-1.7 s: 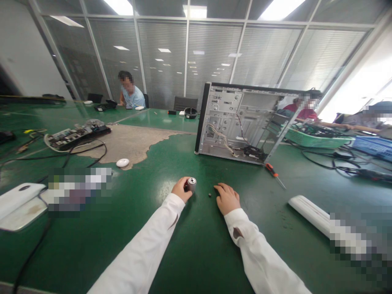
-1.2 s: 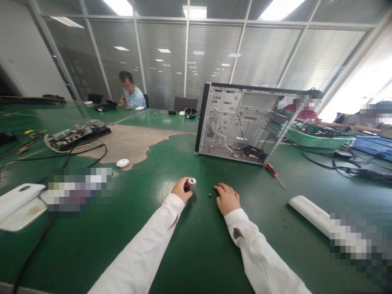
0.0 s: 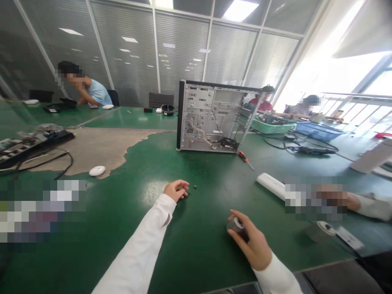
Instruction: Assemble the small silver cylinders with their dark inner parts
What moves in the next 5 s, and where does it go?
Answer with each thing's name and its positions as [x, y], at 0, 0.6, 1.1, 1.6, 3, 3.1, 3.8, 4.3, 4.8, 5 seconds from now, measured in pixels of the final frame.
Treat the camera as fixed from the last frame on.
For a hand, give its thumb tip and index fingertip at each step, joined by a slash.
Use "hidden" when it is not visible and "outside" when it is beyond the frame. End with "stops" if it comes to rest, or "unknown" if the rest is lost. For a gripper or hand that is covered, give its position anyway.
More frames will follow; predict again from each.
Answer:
silver cylinder: [236, 226] [335, 239] [322, 233] stops
silver cylinder: [320, 232] [320, 232] [320, 232] [320, 232] [320, 232] [320, 232] [313, 224] [309, 220] [236, 198] [189, 189]
small dark inner part: [195, 187] [195, 187] [195, 187] [198, 195] hidden hidden hidden hidden hidden hidden
right hand: [235, 230]/[235, 213] [317, 233]/[337, 226] [250, 216]/[244, 202] [202, 193]/[196, 195] [321, 232]/[332, 225] [321, 232]/[331, 225] unknown

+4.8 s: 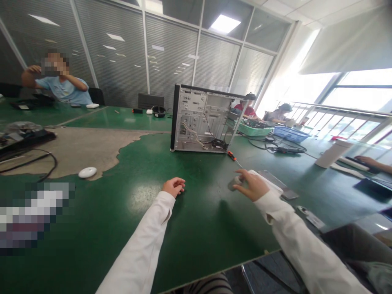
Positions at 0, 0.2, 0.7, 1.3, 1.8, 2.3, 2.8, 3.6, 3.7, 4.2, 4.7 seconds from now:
silver cylinder: [235, 183] [193, 182] [181, 181] [182, 178] [182, 179] [183, 179] [185, 180] [188, 181] [188, 181] [187, 182] [190, 181]
left hand: [181, 188]/[185, 183] [178, 185]/[181, 179] [175, 182]/[178, 175] [184, 186]/[181, 174] [183, 186]/[178, 171] [182, 188]/[180, 174] [185, 190]/[183, 174] [188, 186]/[184, 175] [188, 185]/[184, 175] [186, 181]/[185, 175] [180, 174]/[184, 174]
right hand: [236, 185]/[235, 173] [192, 184]/[194, 170] [186, 191]/[189, 173] [191, 190]/[188, 181] [191, 189]/[188, 176] [190, 190]/[185, 174] [189, 189]/[186, 174] [189, 190]/[188, 175] [189, 192]/[188, 176] [189, 188]/[188, 180] [193, 180]/[189, 180]

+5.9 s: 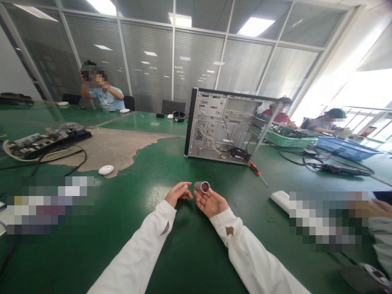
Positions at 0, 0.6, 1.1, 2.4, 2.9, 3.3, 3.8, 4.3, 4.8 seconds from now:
silver cylinder: [203, 188] [196, 193] [192, 198] [193, 193] [193, 193] [191, 193] [193, 196] stops
left hand: [187, 185]/[192, 185] [189, 188]/[192, 185] [196, 198]/[194, 189] [193, 201]/[193, 184] [193, 201]/[192, 182] [193, 202]/[190, 184] [194, 204]/[193, 192] stops
right hand: [208, 190]/[202, 188] [199, 201]/[201, 187] [191, 211]/[196, 190] [197, 205]/[194, 188] [198, 203]/[196, 186] [197, 204]/[195, 187] [201, 198]/[197, 192] [201, 200]/[196, 195] [202, 199]/[197, 196]

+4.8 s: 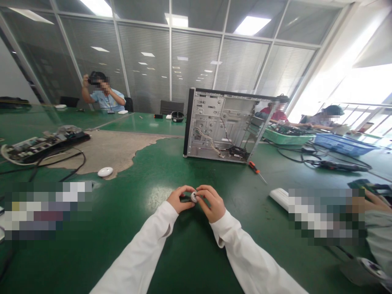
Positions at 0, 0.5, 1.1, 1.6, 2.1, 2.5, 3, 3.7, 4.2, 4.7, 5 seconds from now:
silver cylinder: [194, 197] [194, 197] [194, 196] [194, 195] [194, 195] [193, 195] [192, 195] [191, 194] [198, 198] [220, 225] [310, 269]
small dark inner part: [197, 195] [197, 196] hidden hidden [207, 197] stops
right hand: [201, 199]/[196, 195] [202, 198]/[197, 195] [210, 193]/[207, 192] [209, 196]/[208, 192] [219, 187]/[220, 184] [217, 191]/[216, 187] [214, 193]/[209, 189] [205, 201]/[199, 192] [198, 205]/[197, 191] [220, 233]/[216, 214] [300, 271]/[304, 251]

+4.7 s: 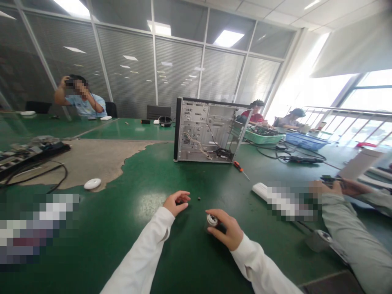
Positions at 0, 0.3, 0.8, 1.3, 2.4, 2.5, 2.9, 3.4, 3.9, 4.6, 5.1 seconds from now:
silver cylinder: [213, 221] [284, 247] [345, 265] [325, 245] [311, 235] stops
small dark inner part: [199, 198] [199, 198] [199, 198] [199, 198] [189, 199] [189, 199] [237, 209] [313, 224] [310, 222] hidden hidden
right hand: [212, 229]/[208, 213] [277, 250]/[279, 233] [332, 258]/[346, 251] [317, 247]/[328, 233] [192, 204]/[186, 198] [195, 205]/[189, 203] [240, 220]/[232, 214] [318, 228]/[317, 225] [314, 226]/[314, 225] [317, 228]/[317, 229] [308, 228]/[313, 218]

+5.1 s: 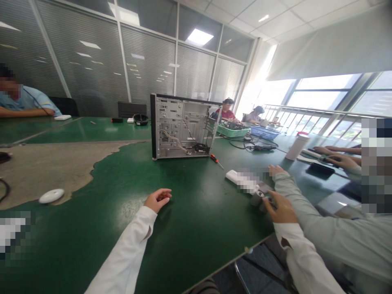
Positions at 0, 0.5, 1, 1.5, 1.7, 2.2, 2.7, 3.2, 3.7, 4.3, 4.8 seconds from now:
silver cylinder: [257, 198] [257, 197] [256, 195] [248, 188] [225, 187] [165, 192] [168, 190] [168, 189] [167, 190] [169, 189] [169, 188]
left hand: [170, 199]/[171, 192] [169, 199]/[171, 192] [169, 199]/[171, 191] [169, 198]/[171, 191] [169, 198]/[171, 191] [167, 200]/[166, 185] [168, 200]/[167, 186] [167, 199]/[167, 187] [167, 200]/[167, 190] [167, 196]/[165, 188] [166, 193]/[162, 183]
right hand: [265, 200]/[267, 192] [256, 198]/[257, 192] [254, 195]/[256, 189] [246, 190]/[247, 183] [226, 190]/[226, 181] [165, 196]/[166, 188] [167, 198]/[169, 181] [167, 198]/[168, 182] [170, 195]/[165, 184] [172, 187]/[175, 183] [173, 188]/[176, 188]

